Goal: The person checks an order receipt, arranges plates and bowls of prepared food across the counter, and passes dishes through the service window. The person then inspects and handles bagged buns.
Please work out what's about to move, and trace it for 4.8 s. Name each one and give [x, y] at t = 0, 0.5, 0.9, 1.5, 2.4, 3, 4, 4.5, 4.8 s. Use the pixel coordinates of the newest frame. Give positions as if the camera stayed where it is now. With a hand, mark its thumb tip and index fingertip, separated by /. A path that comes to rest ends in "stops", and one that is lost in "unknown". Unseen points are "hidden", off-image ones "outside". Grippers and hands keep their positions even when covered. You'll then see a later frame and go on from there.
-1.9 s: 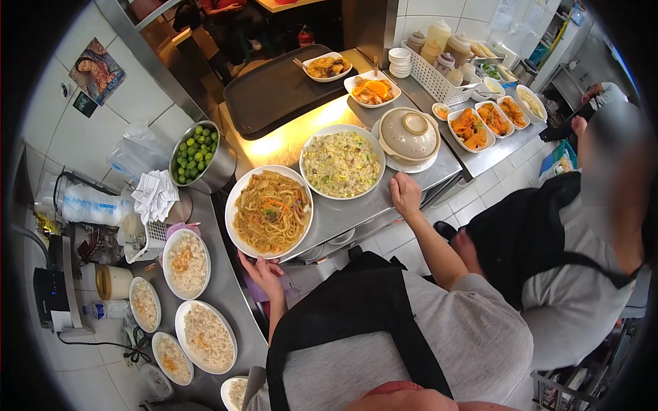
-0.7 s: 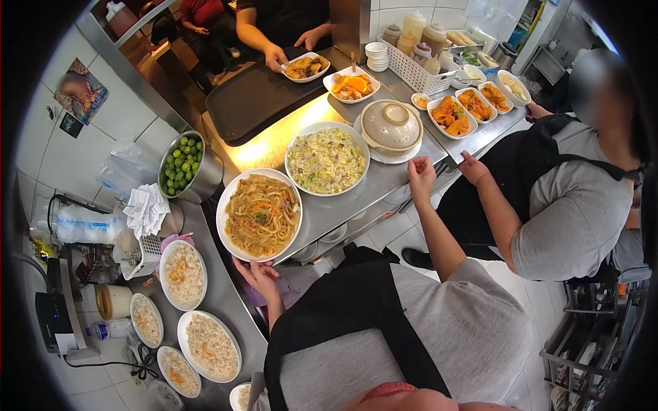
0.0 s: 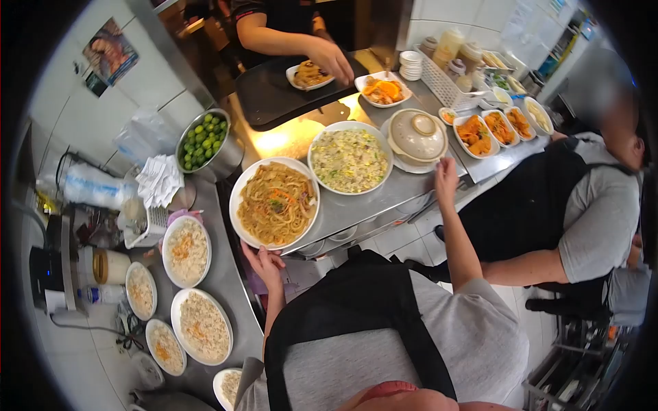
right hand: [441, 165]/[442, 162] [441, 165]/[447, 156] [442, 164]/[449, 152] [436, 156]/[446, 149] [436, 157]/[445, 149] [435, 156]/[446, 149] [410, 125]/[412, 106] [318, 105]/[313, 89] [330, 99]/[324, 83]

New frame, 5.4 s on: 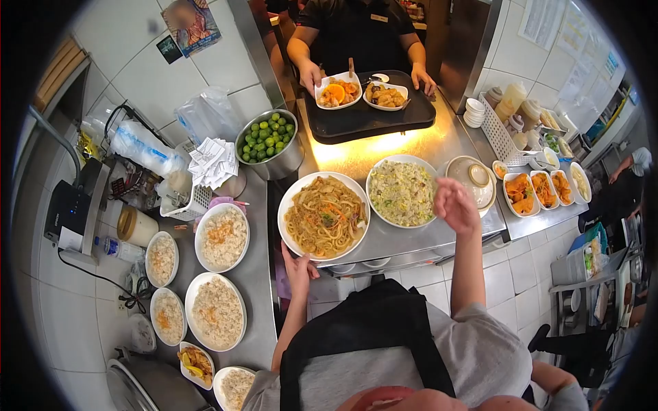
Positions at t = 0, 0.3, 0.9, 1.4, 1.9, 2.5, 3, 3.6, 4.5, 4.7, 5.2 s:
left hand: [307, 253]/[285, 240] [308, 253]/[289, 238] [308, 253]/[290, 240] [307, 251]/[289, 239] [309, 251]/[294, 238] [311, 255]/[304, 244] [300, 272]/[310, 283] [240, 267]/[253, 272] [246, 265]/[259, 266] [255, 265]/[266, 267] [274, 241]/[286, 244]
right hand: [452, 191]/[435, 176] [439, 187]/[434, 172] [390, 130]/[391, 114] [398, 153]/[392, 136] [442, 234]/[437, 229] [430, 225]/[419, 206] outside unknown

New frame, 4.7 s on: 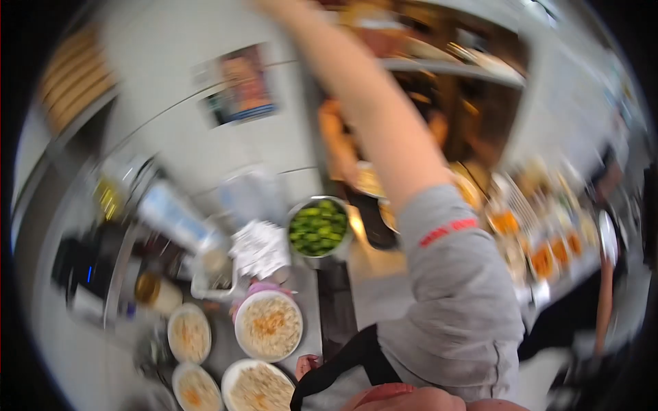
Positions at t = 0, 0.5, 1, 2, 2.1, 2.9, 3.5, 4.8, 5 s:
left hand: [308, 355]/[317, 356] [341, 337]/[348, 337] [396, 333]/[399, 335] [452, 316]/[449, 312] [451, 317]/[448, 312] [393, 327]/[392, 322] unknown
right hand: outside [387, 173]/[383, 156] [543, 266]/[552, 256] [523, 291]/[523, 283] [519, 289]/[521, 277] [535, 223]/[534, 205] outside outside outside

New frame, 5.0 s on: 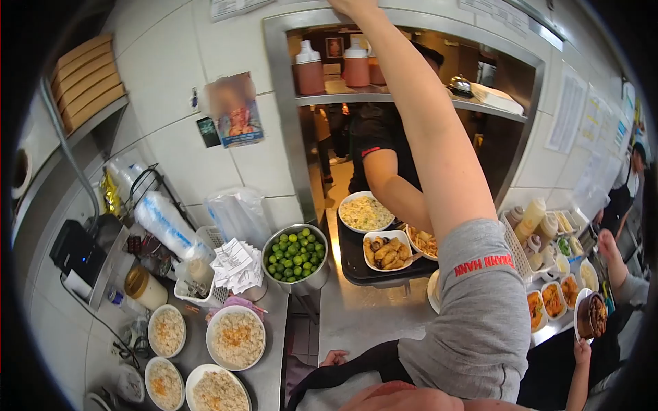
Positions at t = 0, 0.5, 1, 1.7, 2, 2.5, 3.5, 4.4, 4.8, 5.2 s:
right hand: outside outside outside outside outside outside [485, 13]/[498, 7] [390, 10]/outside [385, 3]/outside [386, 6]/outside

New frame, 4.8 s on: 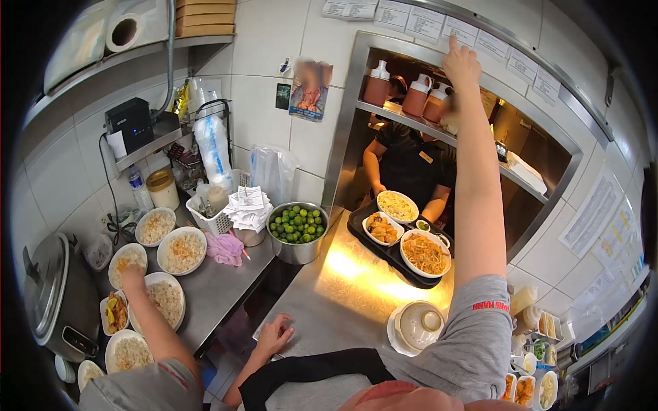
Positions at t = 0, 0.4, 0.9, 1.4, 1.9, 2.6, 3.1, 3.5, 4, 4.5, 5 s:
large white plate of garlic rice: [131, 352] [131, 352] [131, 352] [131, 352] [131, 352] [131, 352] [211, 290] [214, 289] [206, 293] [198, 300] [201, 295]
left hand: [293, 330]/[289, 319] [292, 330]/[288, 320] [293, 330]/[290, 320] [294, 330]/[291, 321] [291, 342]/[284, 333] [251, 345]/[244, 338] [176, 343]/[177, 338] [203, 318]/[213, 325] [205, 318]/[215, 323] [201, 341]/[197, 338] [94, 331]/[95, 323]
right hand: [451, 53]/[453, 36] [450, 55]/[453, 37] [447, 61]/[449, 39] [444, 69]/[451, 44] [434, 78]/[439, 54] [245, 253]/[246, 242] [248, 274]/[246, 278] [251, 289]/[257, 288] [253, 297]/[257, 291] [245, 297]/[245, 295] [243, 299]/[243, 296]

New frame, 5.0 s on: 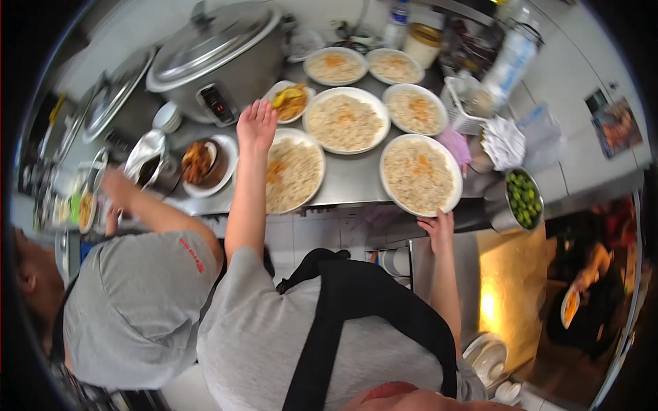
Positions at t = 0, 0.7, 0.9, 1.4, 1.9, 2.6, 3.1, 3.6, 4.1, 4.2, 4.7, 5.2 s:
lidded clay pot on a white plate: [486, 359] [486, 359] [486, 359] [506, 353] [524, 344] stops
large white plate of garlic rice: [421, 175] [453, 263] [452, 279] [457, 287] [458, 289] [460, 318] stops
large square dish of orange food: hidden outside outside outside outside outside outside outside outside outside [464, 320] [375, 274]
small white dish of orange food: outside outside outside outside outside outside outside outside outside outside outside [520, 276]
left hand: [255, 108]/[263, 101] [419, 250]/[427, 239] [422, 262]/[432, 251] [429, 271]/[439, 260] [430, 270]/[438, 258] [426, 249]/[417, 249] [462, 268]/[463, 266] outside outside outside [437, 316]/[448, 301] [343, 283]/[350, 263]
right hand: [440, 209]/[439, 204] [453, 316]/[451, 308] [456, 371]/[453, 370] [489, 362]/[490, 364] [511, 356]/[511, 352] [483, 345]/[478, 337] [445, 394]/[443, 390] outside outside outside outside/[459, 403] [513, 302]/[512, 295]

